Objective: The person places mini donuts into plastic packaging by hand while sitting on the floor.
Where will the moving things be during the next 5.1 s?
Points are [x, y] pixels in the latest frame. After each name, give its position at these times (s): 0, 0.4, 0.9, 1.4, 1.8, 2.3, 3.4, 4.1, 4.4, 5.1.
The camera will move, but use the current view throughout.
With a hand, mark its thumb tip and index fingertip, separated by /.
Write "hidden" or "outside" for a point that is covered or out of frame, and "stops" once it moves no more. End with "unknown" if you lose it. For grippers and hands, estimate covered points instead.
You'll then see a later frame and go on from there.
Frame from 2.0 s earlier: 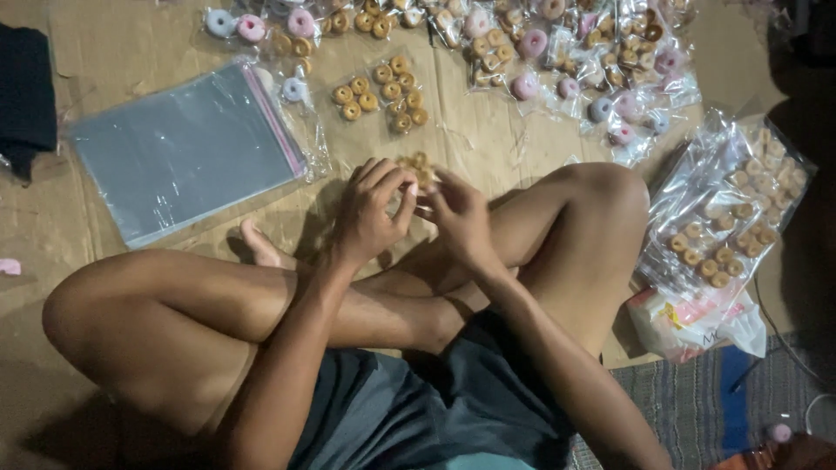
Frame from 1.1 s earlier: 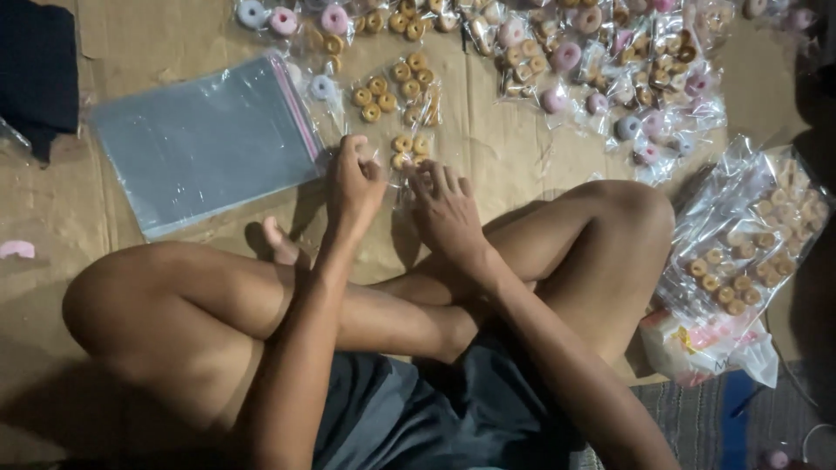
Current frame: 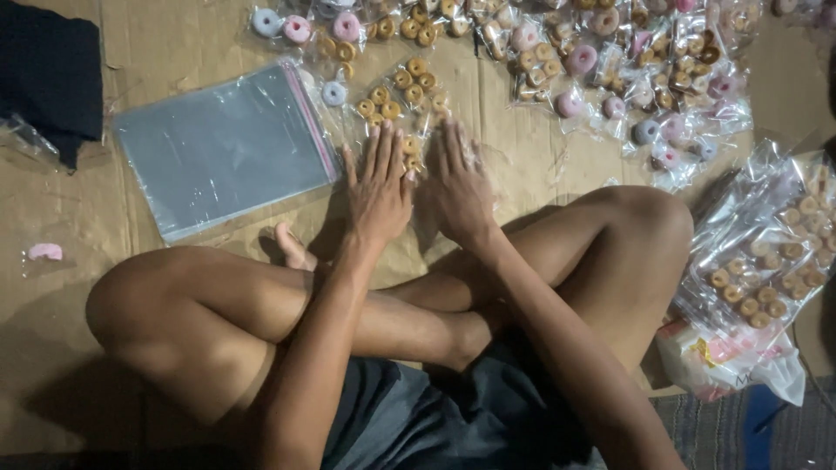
four-pack of brown mini donuts: [538, 61] [538, 61] [538, 61] [538, 61] [538, 61] [538, 61] [542, 54] [477, 203] [455, 230] [456, 212]
left hand: [411, 171]/[400, 132] [412, 173]/[402, 131] [398, 169]/[378, 128] [398, 172]/[369, 133] [394, 184]/[385, 164] [414, 159]/[401, 130] [454, 211]/[445, 176] [432, 198]/[427, 198] [432, 208]/[421, 203] [426, 198]/[424, 196]
right hand: [423, 179]/[432, 135] [417, 180]/[428, 136] [424, 217]/[403, 175] [421, 206]/[418, 154] [417, 205]/[394, 168] [425, 212]/[411, 162] [528, 81]/[552, 53] [496, 199]/[486, 207] [470, 223]/[464, 214] [466, 214]/[456, 204]

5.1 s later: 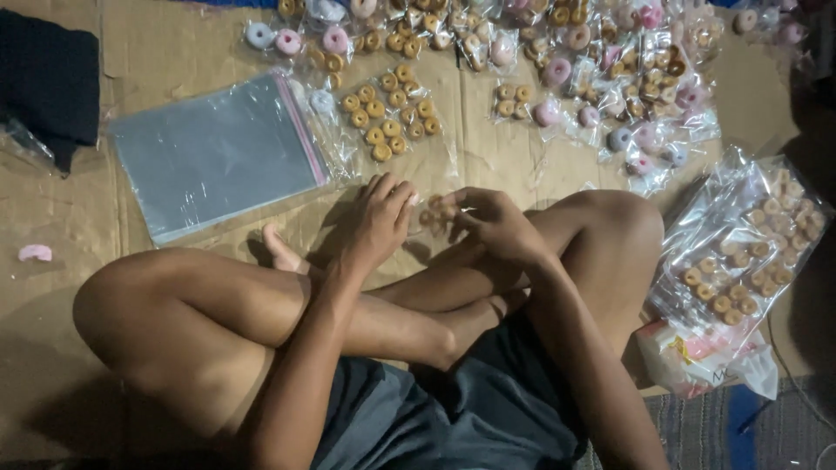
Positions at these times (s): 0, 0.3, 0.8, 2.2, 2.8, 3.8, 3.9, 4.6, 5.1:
four-pack of brown mini donuts: [438, 213] [426, 182] [436, 157] [441, 146] stops
four-pack of brown mini donuts: [513, 102] [513, 102] [513, 102] [513, 102] [513, 102] [448, 223] [449, 220] [438, 193] [422, 173]
left hand: [410, 202]/[409, 200] [417, 197]/[417, 196] [421, 198]/[422, 197] [116, 390]/[122, 425] [304, 129]/[299, 143] [411, 230]/[420, 224] [409, 230]/[423, 219] [427, 198]/[417, 211] [425, 190]/[408, 210]
right hand: [447, 215]/[438, 206] [438, 211]/[429, 179] [448, 223]/[429, 204] [690, 350]/[692, 389] [589, 108]/[606, 131] [467, 238]/[466, 241] [467, 238]/[466, 242] [443, 241]/[442, 208] [438, 212]/[431, 204]

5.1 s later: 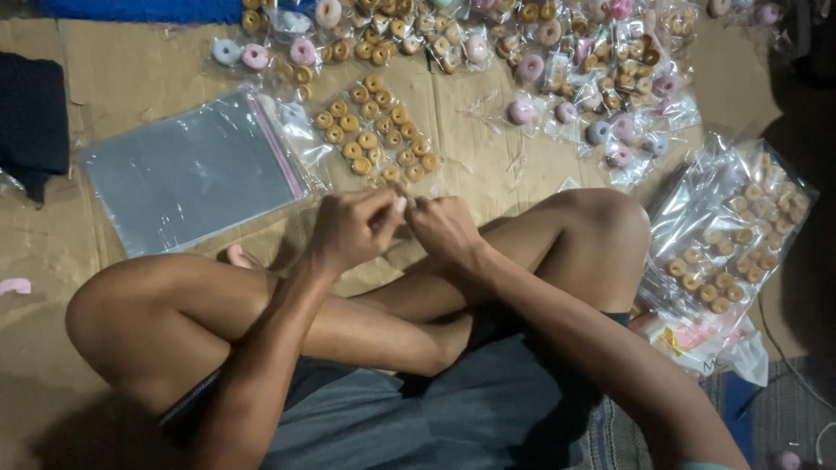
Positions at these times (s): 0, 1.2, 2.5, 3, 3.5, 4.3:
four-pack of brown mini donuts: [396, 180] [374, 157] stops
four-pack of brown mini donuts: hidden hidden [467, 128] [416, 192] [398, 189] [400, 190]
left hand: [397, 199]/[382, 220] [381, 185]/[367, 142] [399, 210]/[399, 201] [392, 195]/[390, 193] [362, 174]/[360, 151] [386, 187]/[395, 162]
right hand: [414, 218]/[407, 211] [515, 99]/[520, 90] [466, 139]/[470, 138] [427, 209]/[418, 180] [414, 230]/[398, 214] [419, 162]/[409, 147]

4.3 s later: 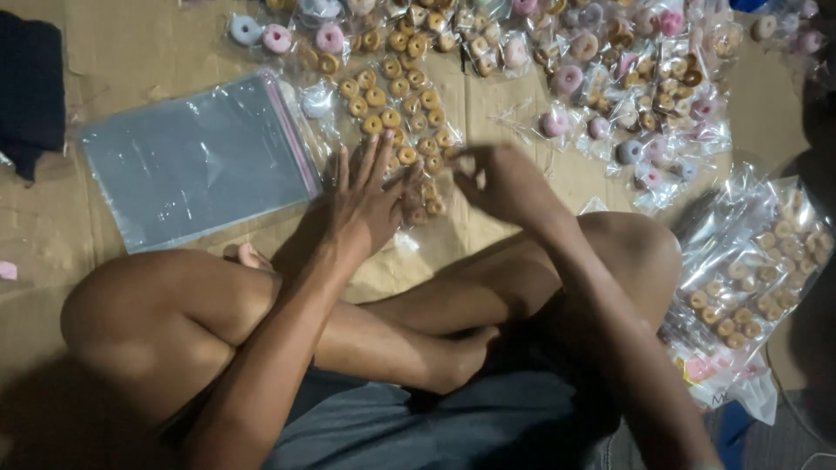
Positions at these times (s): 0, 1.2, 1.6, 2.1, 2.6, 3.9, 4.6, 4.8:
clear plastic bag of donut packs: [401, 136] [409, 135] [407, 138] [408, 135] [405, 131] [410, 145] [423, 146] [422, 144]
four-pack of brown mini donuts: hidden [549, 138] [441, 203] [450, 188] [457, 180] hidden hidden hidden
left hand: [410, 197]/[421, 171] [432, 220]/[431, 214] [427, 198]/[430, 192] [433, 220]/[446, 204] [437, 230]/[428, 228] [383, 194]/[384, 207] [390, 225]/[380, 222] [387, 223]/[375, 223]
right hand: [452, 177]/[442, 159] [576, 136]/[549, 146] [459, 221]/[455, 213] [446, 246]/[444, 229] [467, 237]/[469, 214] [485, 190]/[485, 197] [425, 242]/[416, 222] [442, 244]/[417, 235]

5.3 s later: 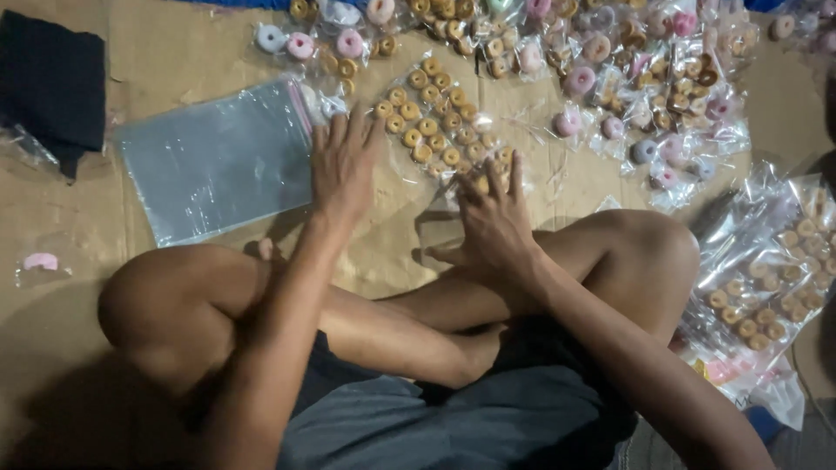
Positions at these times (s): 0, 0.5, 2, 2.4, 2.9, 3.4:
clear plastic bag of donut packs: [443, 129] [449, 141] [467, 159] stops
left hand: [363, 157]/[379, 126] [368, 155]/[373, 155] [391, 186]/[390, 187] [395, 188]/[387, 172] [394, 189]/[391, 182] [390, 184]/[390, 178]
right hand: [430, 251]/[455, 197] [498, 217]/[501, 204] [531, 203]/[535, 200] [529, 192]/[543, 187] [531, 185]/[540, 184] [540, 173]/[542, 173]

